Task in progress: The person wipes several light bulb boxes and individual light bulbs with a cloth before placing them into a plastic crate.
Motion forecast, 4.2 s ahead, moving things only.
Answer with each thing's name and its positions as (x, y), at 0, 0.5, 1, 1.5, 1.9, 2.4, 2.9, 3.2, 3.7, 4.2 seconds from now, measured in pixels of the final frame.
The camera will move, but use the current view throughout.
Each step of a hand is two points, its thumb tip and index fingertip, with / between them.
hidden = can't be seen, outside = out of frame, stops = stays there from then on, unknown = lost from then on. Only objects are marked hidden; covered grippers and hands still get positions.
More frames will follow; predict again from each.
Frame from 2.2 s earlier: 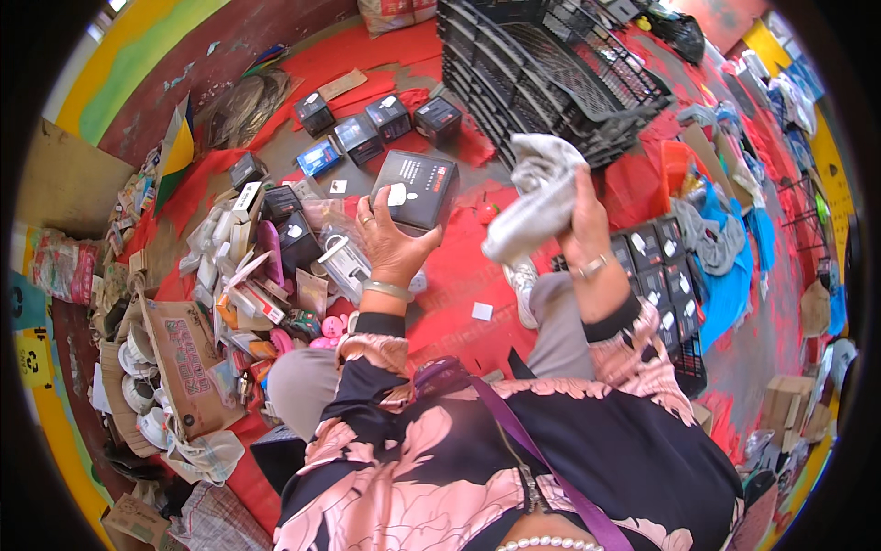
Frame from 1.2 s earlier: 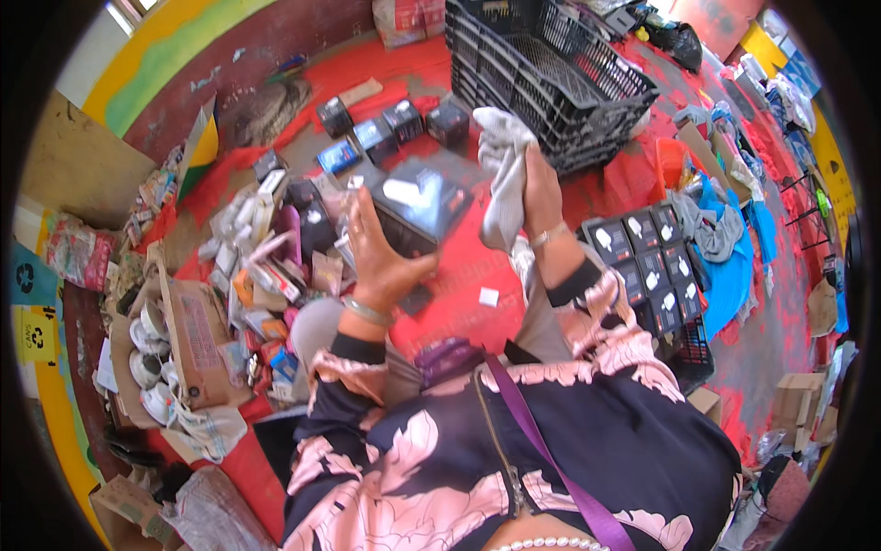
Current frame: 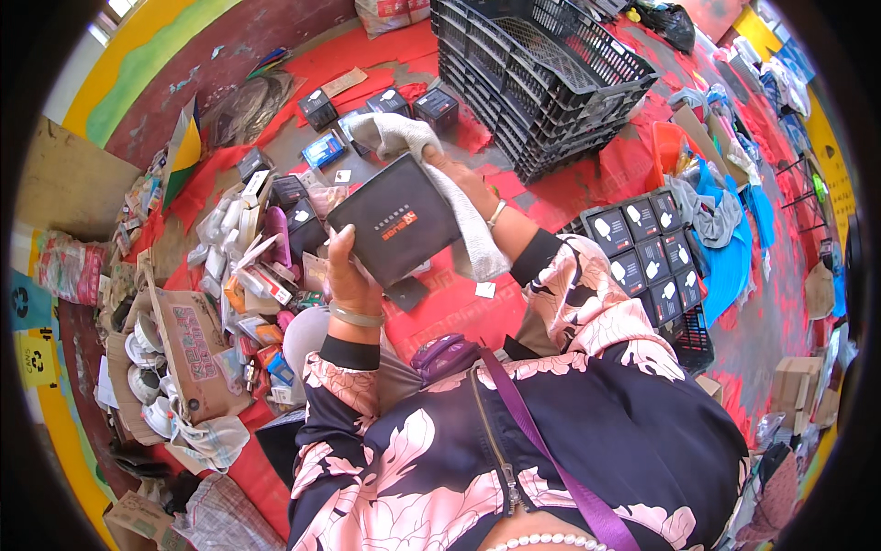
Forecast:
light gray cloth: (440, 179) (454, 139) (352, 199) (479, 132) (371, 193) (475, 167) (373, 157) (475, 132) (389, 176) (451, 182)
black light bulb box: (396, 220) (366, 204) (386, 208) (347, 199) (364, 219) (382, 201) (385, 204) (394, 202) (393, 225) (393, 210)
left hand: (343, 230)/(358, 201) (325, 217)/(344, 201) (326, 226)/(344, 202) (306, 219)/(316, 205) (352, 220)/(352, 206) (339, 214)/(356, 202) (349, 216)/(389, 210) (336, 218)/(382, 190) (335, 231)/(373, 197) (343, 217)/(381, 196)
right hand: (428, 146)/(404, 159) (469, 110)/(453, 111) (371, 265)/(352, 236) (500, 125)/(487, 138) (377, 226)/(359, 192) (501, 112)/(486, 122) (407, 175)/(405, 151) (521, 107)/(496, 108) (418, 158)/(393, 150) (443, 141)/(411, 146)

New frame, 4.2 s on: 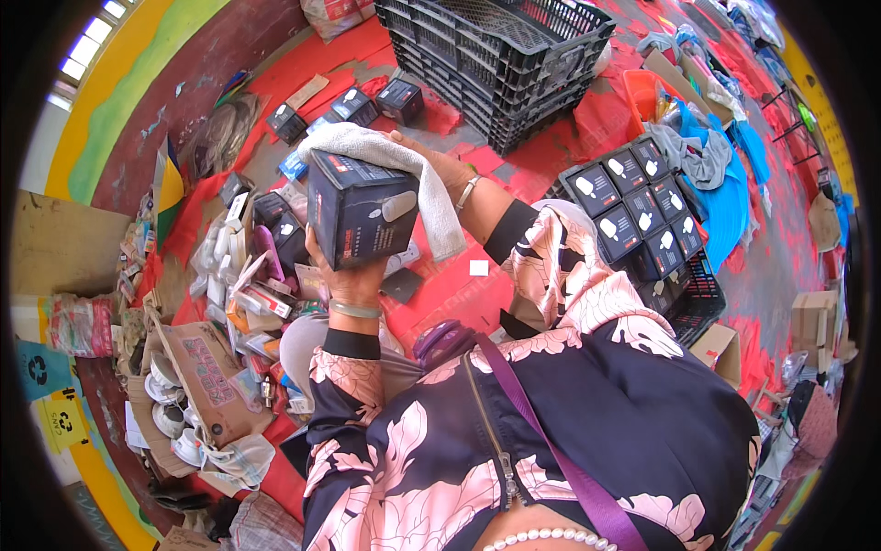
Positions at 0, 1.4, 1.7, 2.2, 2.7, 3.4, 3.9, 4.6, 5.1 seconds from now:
light gray cloth: (410, 168) (401, 181) (441, 164) (365, 204) (412, 133) (413, 189) (352, 202) (458, 204) (421, 196)
black light bulb box: (359, 207) (369, 223) (341, 209) (344, 216) (342, 211) (323, 207) (333, 209) (362, 180) (355, 198)
left hand: (311, 224)/(347, 195) (322, 237)/(348, 206) (286, 244)/(317, 202) (310, 235)/(341, 197) (299, 240)/(326, 199) (286, 239)/(309, 198) (297, 237)/(315, 204) (301, 225)/(324, 200) (313, 228)/(339, 203)
right hand: (393, 130)/(365, 141) (373, 145)/(379, 134) (439, 114)/(447, 116) (361, 169)/(349, 145) (430, 99)/(428, 79) (413, 139)/(410, 115) (351, 246)/(320, 238) (422, 129)/(387, 135) (405, 158)/(383, 138)

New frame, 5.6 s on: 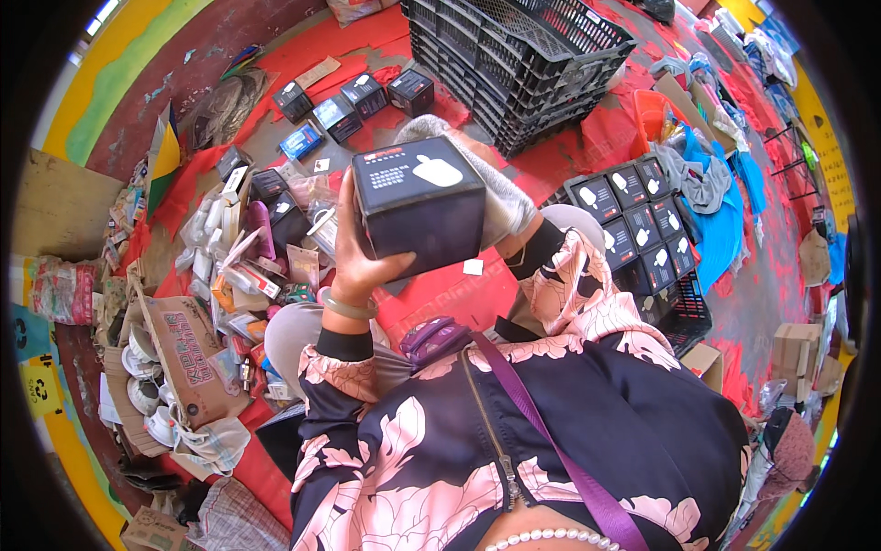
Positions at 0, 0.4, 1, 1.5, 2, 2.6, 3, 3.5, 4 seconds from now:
light gray cloth: (489, 182) (405, 171) (492, 147) (414, 218) (447, 129) (466, 175) (478, 144) (371, 200) (469, 234)
black light bulb box: (418, 204) (390, 224) (327, 196) (341, 196) (346, 184) (382, 186) (375, 193) (350, 206) (356, 199)
left hand: (406, 255)/(359, 168) (410, 262)/(350, 182) (281, 249)/(300, 197) (310, 226)/(337, 193) (303, 223)/(344, 178) (317, 194)/(364, 180) (301, 227)/(343, 183) (312, 212)/(343, 178) (313, 215)/(349, 173)
right hand: (453, 144)/(421, 140) (422, 161)/(390, 138) (471, 118)/(458, 112) (395, 160)/(395, 115) (474, 110)/(449, 107) (419, 150)/(399, 133) (447, 126)/(441, 114) (368, 188)/(348, 162) (515, 239)/(476, 221)

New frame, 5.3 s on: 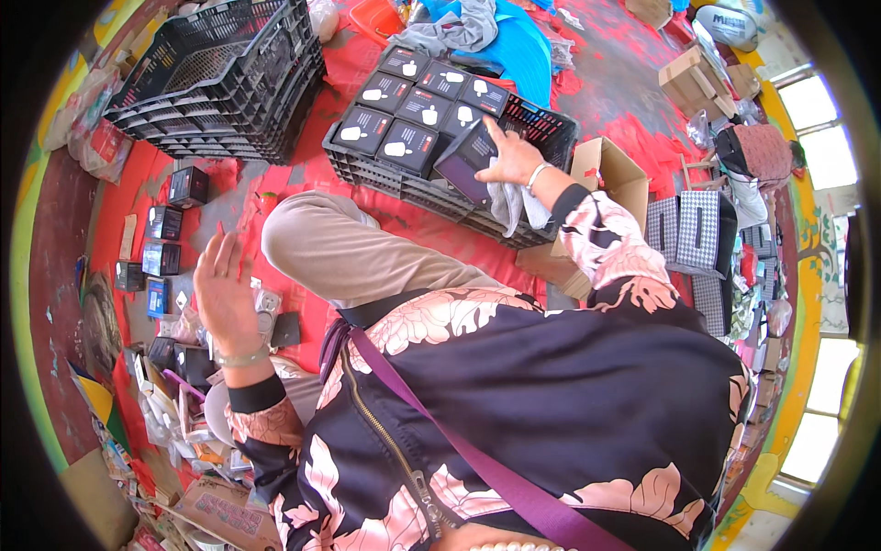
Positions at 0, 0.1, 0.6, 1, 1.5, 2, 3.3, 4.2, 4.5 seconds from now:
light gray cloth: (512, 204) (503, 204) (475, 204) (496, 221) (487, 206) (231, 289) (229, 320) (148, 244) (163, 354)
black light bulb box: (472, 163) (466, 163) (443, 160) (438, 158) (438, 158) (438, 158) (438, 158) (438, 158) hidden
black light bulb box: (195, 364) (195, 364) (195, 364) (195, 364) (195, 364) (195, 364) (187, 370) (136, 360) (195, 352)
left hand: (199, 263)/(219, 233) (193, 305)/(207, 276) (203, 322)/(213, 298) (209, 329)/(216, 307) (194, 338)/(199, 319) (112, 436)/(113, 430) (195, 360)/(189, 387) (131, 398)/(135, 383) (177, 359)/(173, 348)
right hand: (481, 174)/(489, 113) (475, 185)/(476, 128) (450, 184)/(442, 139) (484, 189)/(483, 187) (469, 173)/(472, 166) (188, 249)/(186, 256) (203, 282)/(208, 288) (141, 215)/(135, 205) (183, 361)/(156, 347)

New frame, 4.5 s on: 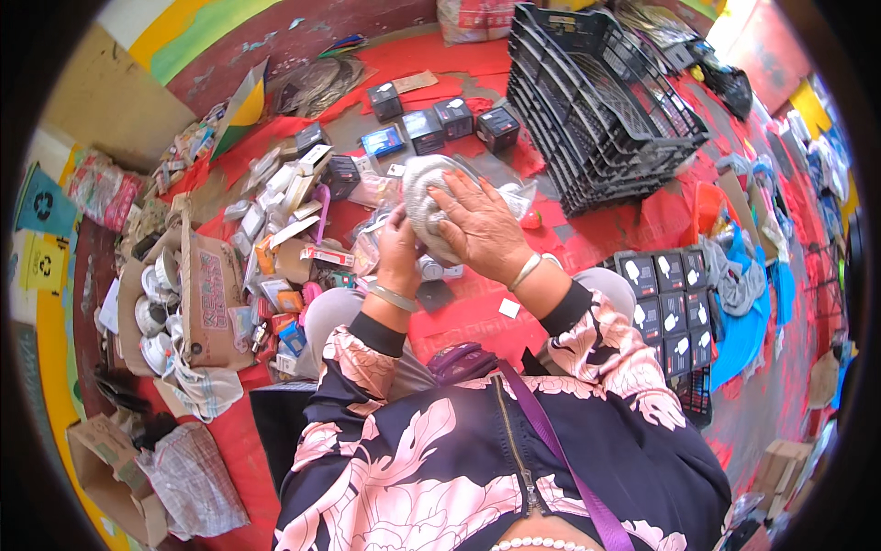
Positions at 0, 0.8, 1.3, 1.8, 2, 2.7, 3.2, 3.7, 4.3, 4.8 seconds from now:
light gray cloth: (434, 200) (545, 166) (479, 148) (442, 209) (491, 192) (505, 234) (483, 156) (429, 186) (489, 142) (503, 168)
black light bulb box: (429, 227) (458, 203) (472, 212) (463, 237) (488, 242) (447, 211) (452, 203) (423, 184) (452, 197) (469, 217)
left hand: (416, 210)/(415, 199) (410, 208)/(415, 190) (461, 260)/(426, 182) (478, 264)/(435, 188) (477, 277)/(443, 189) (388, 205)/(412, 184) (395, 198)/(427, 196) (359, 197)/(395, 179) (396, 196)/(435, 177) (406, 217)/(425, 178)
right hand: (439, 227)/(435, 189) (569, 136)/(547, 140) (510, 159)/(483, 167) (460, 227)/(446, 200) (492, 192)/(490, 189) (492, 178)/(470, 180) (518, 158)/(490, 157) (457, 251)/(439, 221) (472, 210)/(475, 156) (513, 170)/(491, 170)

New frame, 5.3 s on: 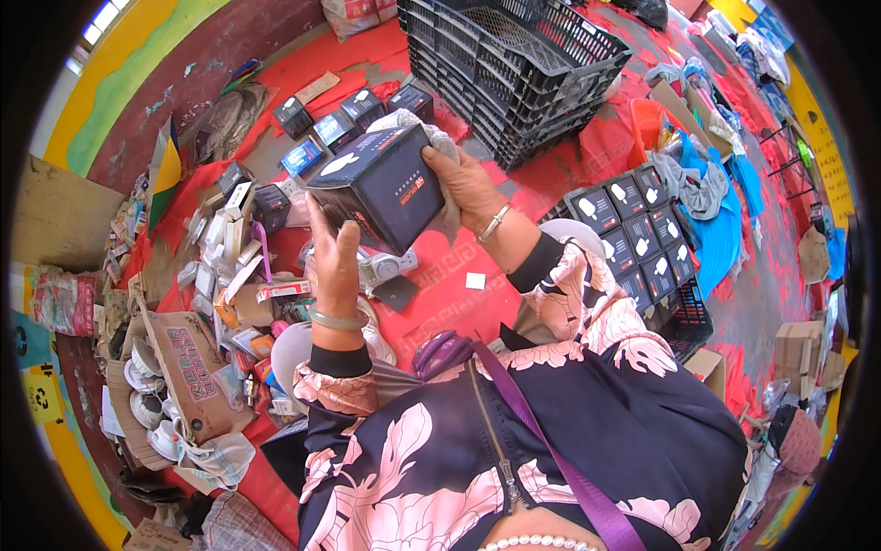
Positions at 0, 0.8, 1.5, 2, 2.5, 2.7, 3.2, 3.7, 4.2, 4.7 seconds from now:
light gray cloth: (432, 142) (362, 177) (450, 223) (461, 205) (431, 204) (387, 167) (426, 187) (401, 127) (340, 231) (438, 200)
black light bulb box: (381, 186) (344, 233) (367, 220) (394, 195) (372, 206) (364, 224) (381, 219) (356, 201) (346, 183) (316, 198)
left hand: (345, 220)/(317, 187) (297, 239)/(331, 204) (305, 245)/(338, 210) (326, 219)/(349, 204) (317, 222)/(354, 197) (326, 219)/(359, 202) (339, 231)/(360, 206) (302, 223)/(357, 185) (367, 263)/(357, 242) (259, 253)/(291, 199)
right hand: (426, 150)/(418, 144) (389, 215)/(373, 171) (422, 158)/(407, 170) (445, 149)/(413, 144) (419, 151)/(386, 159) (395, 190)/(382, 153) (415, 152)/(412, 153) (408, 152)/(403, 119) (367, 282)/(339, 271) (452, 178)/(437, 170)

